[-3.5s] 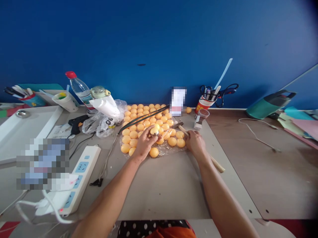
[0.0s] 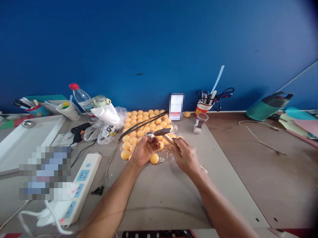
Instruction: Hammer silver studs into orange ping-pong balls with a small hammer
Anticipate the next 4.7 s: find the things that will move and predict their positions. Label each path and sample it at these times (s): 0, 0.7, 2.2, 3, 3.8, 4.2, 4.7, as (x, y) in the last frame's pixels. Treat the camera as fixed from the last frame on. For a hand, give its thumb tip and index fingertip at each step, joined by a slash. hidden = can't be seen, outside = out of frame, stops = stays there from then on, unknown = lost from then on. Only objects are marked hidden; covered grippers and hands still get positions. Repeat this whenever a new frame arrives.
small hammer with wooden handle: (179, 147) (175, 149) (173, 150) (175, 150) (190, 144) (202, 148) (200, 150)
left hand: (148, 134)/(155, 136) (146, 134)/(153, 138) (145, 133)/(151, 135) (147, 134)/(150, 132) (148, 135)/(148, 130) (154, 140)/(151, 131) (157, 142)/(154, 136)
right hand: (172, 145)/(169, 145) (169, 146)/(167, 146) (169, 148)/(167, 148) (169, 147)/(166, 146) (182, 138)/(181, 135) (193, 137)/(192, 134) (189, 141)/(190, 138)

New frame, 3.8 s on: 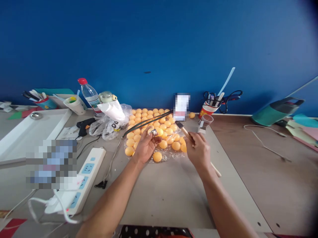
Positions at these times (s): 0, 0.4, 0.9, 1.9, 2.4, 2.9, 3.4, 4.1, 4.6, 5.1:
small hammer with wooden handle: (195, 144) (206, 149) (204, 151) stops
orange ping-pong ball with silver stud: (152, 132) (155, 136) (156, 138) (156, 139) (155, 138) (156, 138) (157, 137) stops
left hand: (153, 133)/(152, 128) (159, 138)/(156, 129) (161, 140)/(158, 135) (161, 140)/(159, 135) (160, 139)/(158, 134) (162, 143)/(160, 133) (162, 142)/(160, 132) (162, 142)/(160, 133) (164, 142)/(162, 134) (165, 142)/(162, 134)
right hand: (187, 138)/(186, 134) (197, 138)/(196, 135) (193, 141)/(193, 139) (163, 156)/(159, 154) (162, 152)/(160, 152) (163, 151)/(160, 152) (167, 142)/(169, 142) (168, 136)/(168, 136) (170, 138)/(170, 137) (168, 141)/(168, 140)

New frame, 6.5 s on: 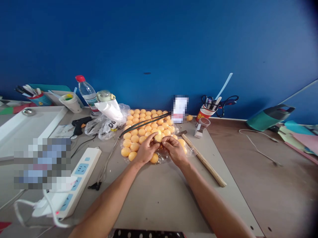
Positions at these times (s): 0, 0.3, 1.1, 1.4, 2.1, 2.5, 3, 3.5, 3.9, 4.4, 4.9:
orange ping-pong ball with silver stud: (158, 138) (158, 138) (158, 138) (158, 139) (159, 140) (158, 140) (158, 140) (158, 138) (157, 136) (154, 135) (151, 135)
left hand: (160, 144)/(159, 133) (160, 144)/(159, 133) (159, 144)/(159, 133) (158, 145)/(160, 133) (157, 145)/(160, 134) (157, 146)/(159, 135) (158, 146)/(160, 134) (160, 143)/(159, 133) (159, 141)/(157, 131) (154, 137)/(154, 130) (153, 136)/(152, 128)
right hand: (162, 142)/(163, 141) (162, 142)/(163, 144) (162, 143)/(162, 144) (162, 143)/(163, 144) (161, 143)/(163, 143) (161, 143)/(163, 143) (161, 142)/(164, 143) (164, 141)/(166, 141) (165, 141)/(167, 140) (173, 137)/(173, 137) (187, 140)/(187, 137)

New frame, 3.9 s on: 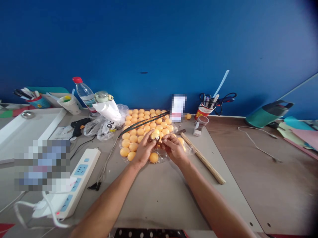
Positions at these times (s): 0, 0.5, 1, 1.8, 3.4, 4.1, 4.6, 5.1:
small hammer with wooden handle: (199, 154) (199, 154) (199, 154) (189, 145) (175, 146) (173, 151) (175, 152) (177, 152)
orange ping-pong ball with silver stud: (155, 136) (152, 135) (149, 135) (152, 135) hidden (149, 137) (152, 138) (152, 138)
left hand: (157, 140)/(155, 130) (152, 136)/(152, 129) (151, 136)/(150, 127) (156, 139)/(152, 129) unknown
right hand: (164, 140)/(165, 139) (171, 136)/(171, 136) (186, 138)/(186, 136) (176, 133)/(174, 131) (164, 140)/(161, 135) (165, 144)/(161, 138) (167, 145)/(163, 139) (167, 145)/(164, 139)

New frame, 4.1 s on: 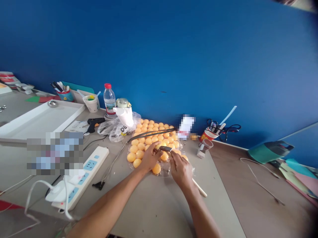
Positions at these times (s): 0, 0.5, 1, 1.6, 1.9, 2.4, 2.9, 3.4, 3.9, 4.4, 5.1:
small hammer with wooden handle: (181, 165) (182, 167) (184, 167) (185, 166) (186, 167) (197, 167) (196, 166) (205, 172) (203, 177) (203, 176) (188, 166)
orange ping-pong ball with silver stud: (158, 147) (160, 149) (161, 149) (160, 147) (160, 147) (157, 147) (158, 149) (159, 149) (163, 151) (164, 151) (160, 148)
left hand: (163, 152)/(162, 143) (163, 155)/(165, 146) (163, 154)/(165, 145) (162, 152)/(162, 143) (162, 152)/(162, 143) (161, 146)/(161, 143) (160, 144)/(162, 146) (158, 141)/(162, 145) (165, 152)/(166, 146) (167, 156)/(167, 146) (157, 141)/(164, 145)
right hand: (173, 157)/(170, 151) (175, 158)/(172, 152) (175, 158)/(172, 152) (177, 158)/(172, 152) (177, 158)/(173, 151) (186, 154)/(186, 149) (187, 153)/(187, 149) (194, 156)/(195, 153) (191, 159)/(190, 156) (192, 157)/(191, 155) (182, 160)/(177, 156)

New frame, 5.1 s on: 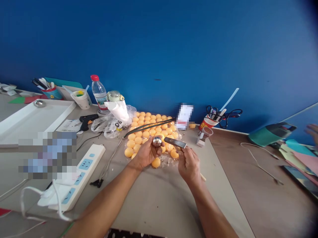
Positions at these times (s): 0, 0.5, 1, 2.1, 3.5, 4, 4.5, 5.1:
small hammer with wooden handle: (187, 157) (185, 158) (182, 158) (180, 159) (182, 160) (181, 161) (183, 161) (184, 160)
right hand: (180, 152)/(175, 148) (175, 152)/(171, 147) (175, 152)/(170, 146) (174, 153)/(170, 148) (173, 153)/(169, 148) (173, 153)/(168, 147) (175, 153)/(170, 146) (175, 153)/(171, 147)

